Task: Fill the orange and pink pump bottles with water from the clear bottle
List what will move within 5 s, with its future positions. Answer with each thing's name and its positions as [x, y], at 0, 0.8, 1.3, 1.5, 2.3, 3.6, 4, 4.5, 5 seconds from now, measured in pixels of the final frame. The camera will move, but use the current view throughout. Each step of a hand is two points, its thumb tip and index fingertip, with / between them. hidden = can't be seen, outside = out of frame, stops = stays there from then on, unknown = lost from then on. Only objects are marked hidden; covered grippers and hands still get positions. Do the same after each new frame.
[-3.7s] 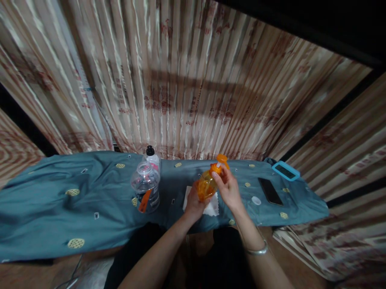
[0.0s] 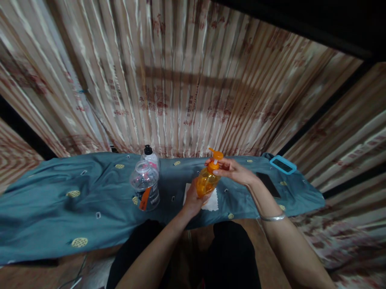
left hand: [211, 193]/[203, 180] [210, 193]/[197, 174] [213, 172]/[209, 159] [214, 171]/[205, 158] [212, 171]/[212, 167] [212, 171]/[210, 168] [212, 172]/[210, 166] [211, 173]/[209, 166] [214, 173]/[212, 169]
right hand: [211, 172]/[205, 164] [205, 164]/[211, 164] [204, 168]/[205, 165] [206, 171]/[204, 166] [207, 170]/[205, 161] [207, 168]/[209, 163] [210, 167]/[208, 161] [209, 170]/[208, 163] [207, 169]/[213, 163]

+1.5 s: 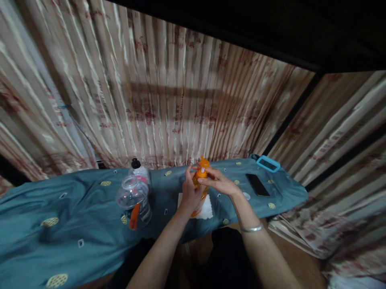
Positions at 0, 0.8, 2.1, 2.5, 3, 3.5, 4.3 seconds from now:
left hand: [205, 179]/[195, 167] [203, 179]/[202, 175] [202, 179]/[201, 176] [202, 180]/[201, 174] [202, 181]/[200, 174] [205, 181]/[202, 177] [203, 180]/[202, 179]
right hand: [196, 180]/[194, 175] [197, 179]/[195, 170] [197, 177]/[199, 171] [200, 175]/[198, 169] [199, 179]/[198, 171] [197, 178]/[203, 171] [194, 177]/[200, 169]

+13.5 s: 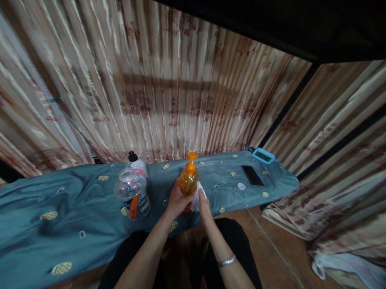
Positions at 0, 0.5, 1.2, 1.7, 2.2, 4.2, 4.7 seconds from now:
orange translucent bottle: [188, 183] [192, 185] [192, 184] [187, 182] [176, 176] [206, 161] [206, 161]
orange pump head with tube: [191, 161] [194, 163] [196, 163] [186, 156] [171, 150] [212, 141] [212, 141]
white paper tissue: [197, 197] [200, 195] [203, 191] [199, 198] [190, 201] [190, 201] [186, 201]
left hand: [195, 194]/[188, 179] [194, 196]/[186, 175] [199, 197]/[185, 176] [194, 190]/[179, 176] [186, 184]/[167, 170] [178, 199]/[176, 185] [179, 205]/[176, 191]

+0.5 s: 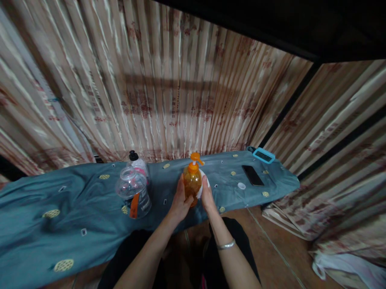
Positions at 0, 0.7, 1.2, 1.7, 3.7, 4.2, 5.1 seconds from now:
orange translucent bottle: [192, 184] [192, 183] [187, 181] [176, 175] [206, 160] stops
orange pump head with tube: [194, 162] [196, 162] [186, 155] [171, 149] [213, 141] stops
white paper tissue: [200, 194] [203, 191] [199, 197] [190, 200] [190, 200] [186, 200] [187, 201]
left hand: [194, 195]/[186, 174] [199, 196]/[185, 175] [194, 189]/[179, 175] [186, 183]/[167, 169] [178, 198]/[176, 184] [179, 204]/[176, 190] [178, 198]/[171, 179]

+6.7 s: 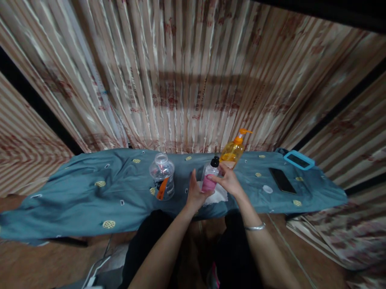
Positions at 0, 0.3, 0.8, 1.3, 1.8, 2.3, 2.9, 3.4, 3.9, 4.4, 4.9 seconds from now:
left hand: [213, 191]/[196, 170] [213, 186]/[207, 174] [215, 185]/[208, 178] stops

